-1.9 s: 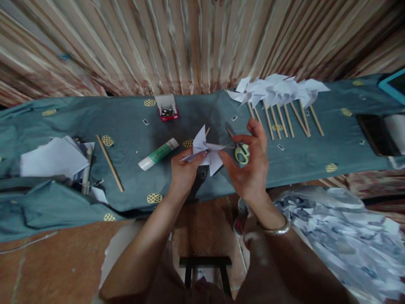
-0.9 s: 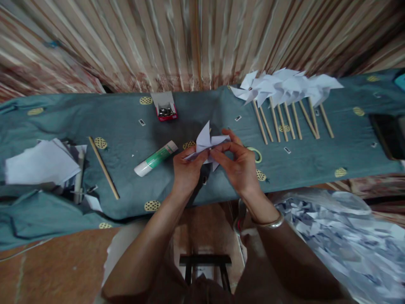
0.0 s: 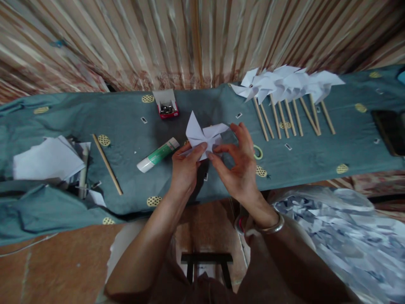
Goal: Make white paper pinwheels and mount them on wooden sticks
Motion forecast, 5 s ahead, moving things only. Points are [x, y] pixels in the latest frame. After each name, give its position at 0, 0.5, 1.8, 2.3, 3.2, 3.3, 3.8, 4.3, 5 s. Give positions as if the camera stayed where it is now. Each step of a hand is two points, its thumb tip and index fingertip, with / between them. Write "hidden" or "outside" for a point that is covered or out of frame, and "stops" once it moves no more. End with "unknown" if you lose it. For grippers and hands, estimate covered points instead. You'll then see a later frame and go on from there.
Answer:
white paper pinwheel: [204, 140] [202, 142] [208, 146] [208, 147] [208, 146] [208, 146] [208, 146] [190, 141] [194, 147]
left hand: [209, 144]/[205, 141] [207, 144]/[204, 143] [216, 150]/[212, 148] [217, 152]/[212, 149] [216, 152]/[211, 150] [216, 152]/[211, 149] [216, 151]/[211, 148] [195, 144]/[188, 142] [198, 150]/[192, 148]
right hand: [211, 157]/[214, 155] [209, 157]/[214, 153] [216, 154]/[216, 157] [216, 156]/[215, 157] [216, 154]/[215, 157] [216, 154]/[215, 157] [215, 154]/[213, 156] [234, 154]/[230, 155] [217, 158]/[216, 157]

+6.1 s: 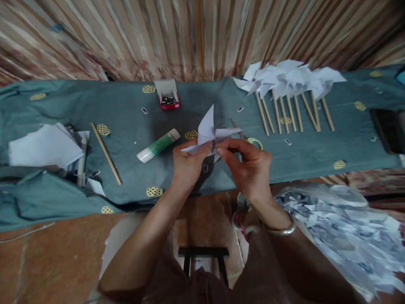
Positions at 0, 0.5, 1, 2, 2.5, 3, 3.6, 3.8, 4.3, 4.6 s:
metal thumbtack: [216, 148] [215, 145] [217, 144] [218, 143] [217, 141] [217, 141] [216, 142] [216, 141] [213, 139] hidden
left hand: [216, 142]/[212, 144] [216, 141]/[213, 143] [218, 142]/[214, 142] [218, 142]/[215, 144] [217, 141]/[213, 140] [218, 142]/[214, 137] [218, 144]/[215, 136] [218, 145]/[216, 136] [216, 144]/[211, 136] [216, 146]/[212, 139]
right hand: [219, 150]/[217, 150] [218, 148]/[219, 146] [218, 147]/[220, 144] [219, 146]/[220, 145] [217, 143]/[219, 145] [217, 142]/[216, 144] [217, 142]/[220, 140] [218, 143]/[221, 134] [221, 138]/[220, 134] [215, 144]/[217, 140]

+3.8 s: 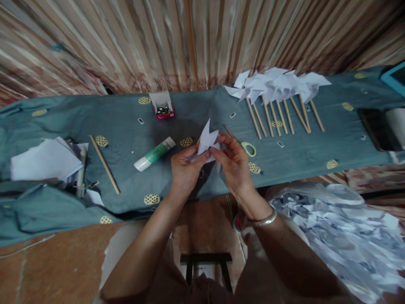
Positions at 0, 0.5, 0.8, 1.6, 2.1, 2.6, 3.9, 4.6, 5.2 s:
white paper pinwheel: [206, 145] [206, 145] [206, 147] [220, 145] [219, 170] [216, 178] [219, 178] [218, 177] [218, 171]
wooden stick: hidden hidden hidden [196, 145] [206, 154] [201, 177] [201, 183] [199, 185] [202, 190]
left hand: [211, 152]/[208, 143] [208, 151]/[204, 143] [209, 153]/[206, 146] [197, 154]/[199, 145] [203, 162]/[205, 164] [198, 186]/[199, 183] [198, 190]/[201, 186] [196, 189]/[200, 185] [201, 196]/[206, 192]
right hand: [211, 149]/[214, 140] [212, 145]/[212, 141] [207, 151]/[210, 147] [223, 147]/[224, 144] [225, 172]/[226, 168] [233, 183]/[226, 176] [233, 182]/[226, 170] [234, 178]/[226, 172] [225, 170]/[225, 168]

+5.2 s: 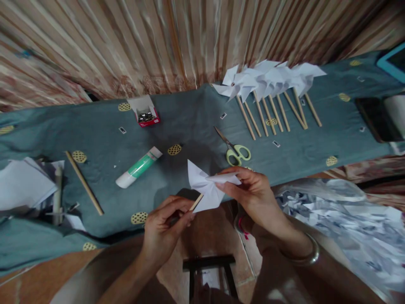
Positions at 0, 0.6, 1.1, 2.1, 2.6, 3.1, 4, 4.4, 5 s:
white paper pinwheel: [209, 185] [206, 192] [205, 191] [203, 192] [206, 191] stops
wooden stick: [193, 207] [190, 234] [192, 236] [199, 243] [209, 241] [213, 238] [213, 238] [212, 239] [215, 237]
left hand: [193, 213]/[197, 209] [201, 225]/[199, 219] [202, 227]/[202, 217] [213, 237]/[209, 229] [220, 239]/[218, 229] [225, 236]/[220, 227] [224, 235]/[220, 227] [224, 238]/[220, 228] [225, 231]/[222, 229]
right hand: [216, 184]/[216, 180] [211, 191]/[207, 188] [213, 189]/[209, 188] [207, 192]/[209, 189] [206, 191]/[209, 188] [207, 188]/[209, 185] [203, 198]/[208, 190] [204, 197]/[209, 191] [202, 195]/[208, 189]

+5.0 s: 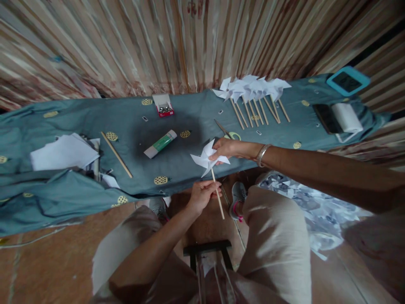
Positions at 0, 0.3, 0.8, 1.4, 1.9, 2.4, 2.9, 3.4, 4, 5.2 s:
white paper pinwheel: [209, 158] [209, 157] [208, 146] [211, 126] [212, 122] [214, 123] [229, 128] [225, 125] [220, 122] [217, 122]
wooden stick: [217, 190] [218, 189] [213, 180] [214, 160] [216, 156] [216, 157] [222, 161] [220, 159] [217, 156] [216, 155]
metal thumbtack: hidden hidden [208, 146] [211, 125] [212, 121] [215, 123] [229, 128] [225, 125] [220, 122] [217, 121]
left hand: [224, 182]/[221, 187] [225, 182]/[222, 187] [222, 172]/[218, 176] [222, 153]/[218, 156] [224, 149]/[220, 152] [225, 150]/[220, 153] [231, 156]/[227, 159] [230, 153]/[226, 156] [225, 150]/[222, 153] [224, 148]/[220, 151]
right hand: [206, 162]/[210, 160] [206, 163]/[211, 159] [213, 143]/[215, 147] [226, 134]/[225, 138] [218, 138]/[219, 142] [231, 128]/[225, 136] [248, 107]/[235, 116] [235, 119]/[234, 115] [232, 122]/[229, 119] [224, 129]/[222, 125]

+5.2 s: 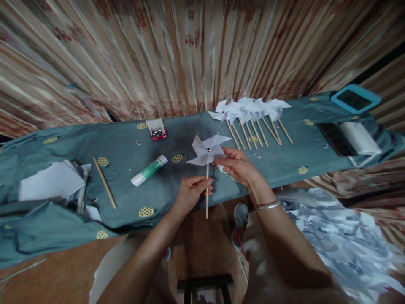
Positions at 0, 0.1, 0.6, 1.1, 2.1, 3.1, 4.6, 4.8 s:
white paper pinwheel: [208, 150] [207, 150] [211, 152] [218, 155] [212, 150] [209, 144] [208, 139] [205, 138]
wooden stick: [208, 186] [207, 186] [208, 187] [210, 189] [208, 185] [208, 178] [208, 173] [207, 172]
metal thumbtack: [208, 149] [207, 150] [212, 151] [219, 154] [212, 150] [209, 143] [210, 139] [207, 137]
left hand: [216, 180]/[213, 180] [216, 179]/[213, 180] [216, 181]/[214, 182] [218, 185]/[217, 186] [217, 181]/[214, 180] [218, 173]/[213, 174] [217, 168]/[214, 170] [217, 165]/[213, 168]
right hand: [214, 160]/[213, 154] [213, 161]/[213, 154] [228, 141]/[224, 141] [229, 140]/[226, 146] [229, 145]/[228, 148] [226, 148]/[224, 152] [215, 148]/[214, 155] [214, 148]/[213, 155]

